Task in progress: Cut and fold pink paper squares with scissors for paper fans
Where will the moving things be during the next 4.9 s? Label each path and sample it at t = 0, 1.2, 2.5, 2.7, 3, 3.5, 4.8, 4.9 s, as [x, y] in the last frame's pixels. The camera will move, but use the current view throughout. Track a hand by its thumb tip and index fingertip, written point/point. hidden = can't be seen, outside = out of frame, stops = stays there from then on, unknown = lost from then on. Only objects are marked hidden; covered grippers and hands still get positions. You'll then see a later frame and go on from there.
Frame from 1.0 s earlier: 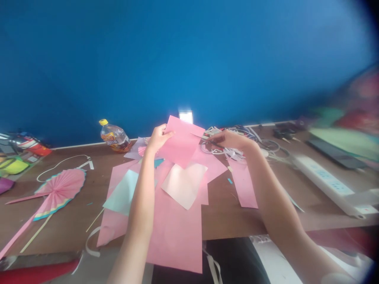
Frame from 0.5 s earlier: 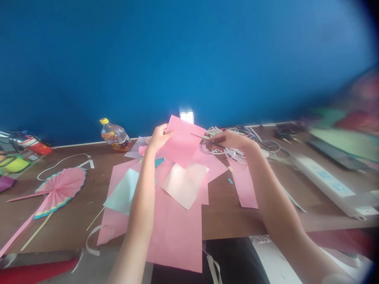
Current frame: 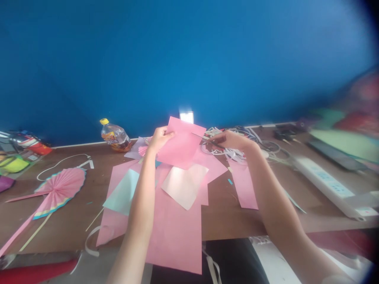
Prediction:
pink paper square: [181, 144] [186, 148] [184, 147] [184, 147] [185, 148] [188, 153] stops
left hand: [177, 133]/[176, 131] [181, 136]/[182, 134] [180, 136]/[181, 133] [180, 136]/[180, 134] [181, 137]/[181, 134] [186, 139]/[188, 135] [186, 138]/[186, 138] [185, 137]/[184, 140]

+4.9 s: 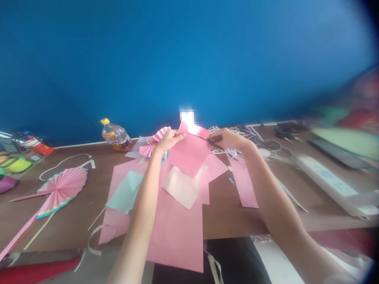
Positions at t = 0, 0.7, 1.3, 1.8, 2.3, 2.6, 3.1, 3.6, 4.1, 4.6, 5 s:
pink paper square: [190, 152] [192, 154] [193, 158] [192, 161] [189, 168] [184, 178] [183, 181] [183, 181] [184, 184] [182, 182] [183, 174]
black-handled scissors: [210, 141] [209, 141] [208, 140] [207, 140] [210, 140] [214, 139] [215, 139] [216, 140] [212, 145] [214, 153] [213, 159]
cream paper square: [184, 188] [184, 188] [184, 188] [184, 188] [184, 188] [184, 188] [184, 188] [184, 188] [184, 188] [184, 188] [196, 188]
left hand: [186, 136]/[185, 139] [189, 137]/[191, 138] [192, 140]/[194, 139] [192, 139]/[193, 141] [192, 146]/[190, 149] [188, 159]/[183, 159] [180, 150]/[179, 150] [187, 149]/[186, 146] [185, 167]/[182, 157] [180, 162]/[181, 158] [182, 153]/[182, 153]
right hand: [215, 145]/[208, 145] [212, 146]/[206, 142] [210, 146]/[204, 142] [208, 145]/[203, 142] [211, 145]/[205, 143] [210, 143]/[210, 141] [212, 141]/[212, 140] [211, 143]/[213, 141] [212, 148]/[214, 143] [216, 151]/[214, 148] [215, 152]/[212, 152]

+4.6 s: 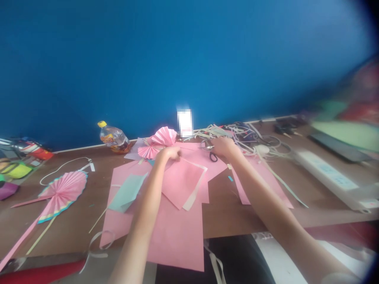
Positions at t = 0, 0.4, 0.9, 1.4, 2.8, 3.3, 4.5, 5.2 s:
pink paper square: [182, 182] [182, 174] [182, 171] [184, 168] [190, 188] [190, 188] [190, 188] [188, 183]
cream paper square: [193, 196] [193, 188] [193, 184] [193, 185] [198, 136] [188, 164] [202, 130] [203, 136]
left hand: [178, 162]/[180, 158] [180, 153]/[180, 153] [180, 147]/[183, 148] [185, 145]/[188, 143] [182, 135]/[179, 137] [173, 161]/[178, 155] [187, 174]/[184, 166] [184, 164]/[186, 161]
right hand: [214, 149]/[213, 147] [213, 150]/[211, 151] [199, 154]/[199, 157] [203, 156]/[204, 157] unknown

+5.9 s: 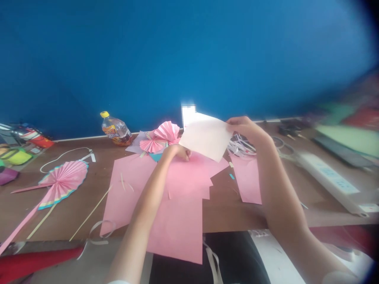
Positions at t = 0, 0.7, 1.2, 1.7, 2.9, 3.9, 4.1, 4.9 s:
pink paper square: [189, 177] [183, 156] [181, 157] [189, 146] hidden hidden hidden hidden
cream paper square: [206, 136] [209, 160] [205, 158] [207, 155] [201, 151] [202, 152] [203, 152] [198, 148]
left hand: [186, 160]/[187, 158] [194, 140]/[194, 140] [197, 140]/[196, 141] [196, 140]/[196, 141] [197, 135]/[194, 140] [194, 136]/[189, 142] [194, 137]/[188, 143] [188, 135]/[184, 142]
right hand: [226, 129]/[225, 128] [207, 138]/[214, 139] [205, 137]/[213, 138] [209, 135]/[212, 135] [206, 128]/[208, 132] [207, 129]/[208, 133] [209, 130]/[209, 134] [207, 133]/[208, 137]

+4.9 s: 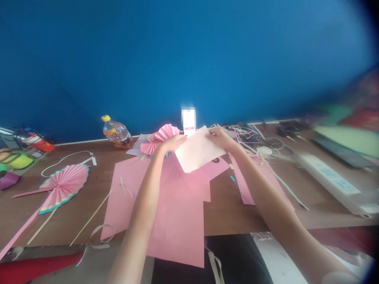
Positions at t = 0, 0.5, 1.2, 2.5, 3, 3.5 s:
pink paper square: hidden hidden [191, 175] [189, 163] stops
cream paper square: [198, 150] [196, 151] [197, 150] [210, 136] [218, 123] [211, 128]
left hand: [188, 138]/[184, 144] [186, 138]/[185, 144] [185, 138]/[182, 143] [181, 145]/[181, 148] stops
right hand: [207, 135]/[208, 139] [204, 139]/[202, 138] [205, 139]/[203, 139] [220, 131]/[220, 130] [231, 125]/[231, 124] [224, 127]/[224, 125]

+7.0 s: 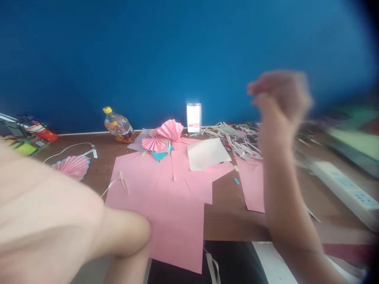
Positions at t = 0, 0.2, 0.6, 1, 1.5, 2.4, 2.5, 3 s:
cream paper square: [208, 154] [208, 154] [206, 155] [207, 154] [199, 158] [178, 156] [178, 151] [177, 160]
right hand: [242, 108]/[236, 100] [221, 131]/[220, 128] [218, 145]/[216, 136] [222, 142]/[218, 139] [212, 142]/[212, 140] [222, 152]/[220, 147] [220, 153]/[219, 148] [222, 149]/[220, 146]

